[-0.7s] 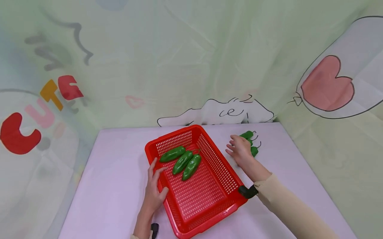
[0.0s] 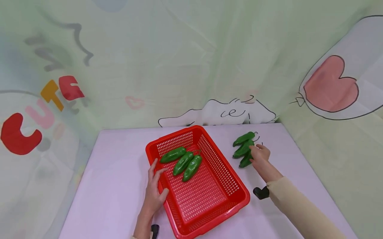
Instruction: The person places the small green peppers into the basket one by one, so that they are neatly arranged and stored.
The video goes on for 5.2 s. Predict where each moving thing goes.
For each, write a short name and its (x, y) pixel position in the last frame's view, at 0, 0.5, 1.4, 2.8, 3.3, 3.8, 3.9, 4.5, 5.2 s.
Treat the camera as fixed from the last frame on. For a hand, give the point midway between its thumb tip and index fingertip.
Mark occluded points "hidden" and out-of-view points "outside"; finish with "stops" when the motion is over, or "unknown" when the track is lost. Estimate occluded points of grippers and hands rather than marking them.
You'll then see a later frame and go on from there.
small green pepper: (247, 159) (250, 159) (251, 159) (241, 153) (232, 146) (212, 145) (208, 146) (194, 155) (191, 162)
right hand: (263, 146) (268, 147) (268, 152) (260, 145) (251, 138) (230, 136) (226, 136) (212, 144) (209, 153)

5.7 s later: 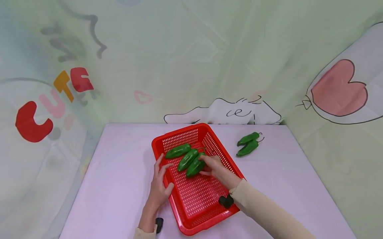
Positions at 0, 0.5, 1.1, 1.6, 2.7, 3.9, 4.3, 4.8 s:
small green pepper: (196, 167) (197, 174) (195, 173) (198, 176) stops
right hand: (209, 159) (211, 164) (214, 161) (217, 156) (241, 136) (265, 143) stops

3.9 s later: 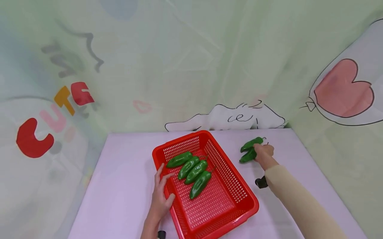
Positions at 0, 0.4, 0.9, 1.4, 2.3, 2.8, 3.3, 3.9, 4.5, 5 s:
small green pepper: (249, 155) (250, 157) (249, 153) (244, 146) (217, 149) (205, 161) (203, 174) (201, 183) (205, 192) (205, 194)
right hand: (268, 147) (269, 149) (270, 148) (264, 139) (235, 141) (222, 151) (217, 162) (214, 173) (216, 178) (216, 172)

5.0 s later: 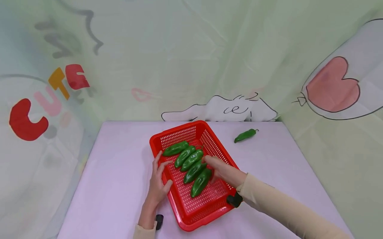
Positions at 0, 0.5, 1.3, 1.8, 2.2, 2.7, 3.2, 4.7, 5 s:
right hand: (212, 161) (216, 150) (235, 129) (250, 127) (259, 132) (264, 135) (263, 137) (258, 135) (257, 137)

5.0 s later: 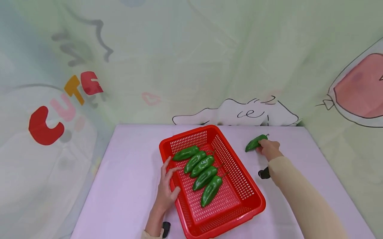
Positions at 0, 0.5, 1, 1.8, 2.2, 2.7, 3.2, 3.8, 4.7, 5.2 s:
small green pepper: (256, 143) (256, 142) (246, 141) (219, 157) (215, 165) (214, 176) (213, 186) (214, 186) (213, 189) (216, 197)
right hand: (274, 143) (270, 140) (263, 136) (239, 147) (234, 153) (232, 163) (232, 173) (232, 179) (228, 176) (230, 181)

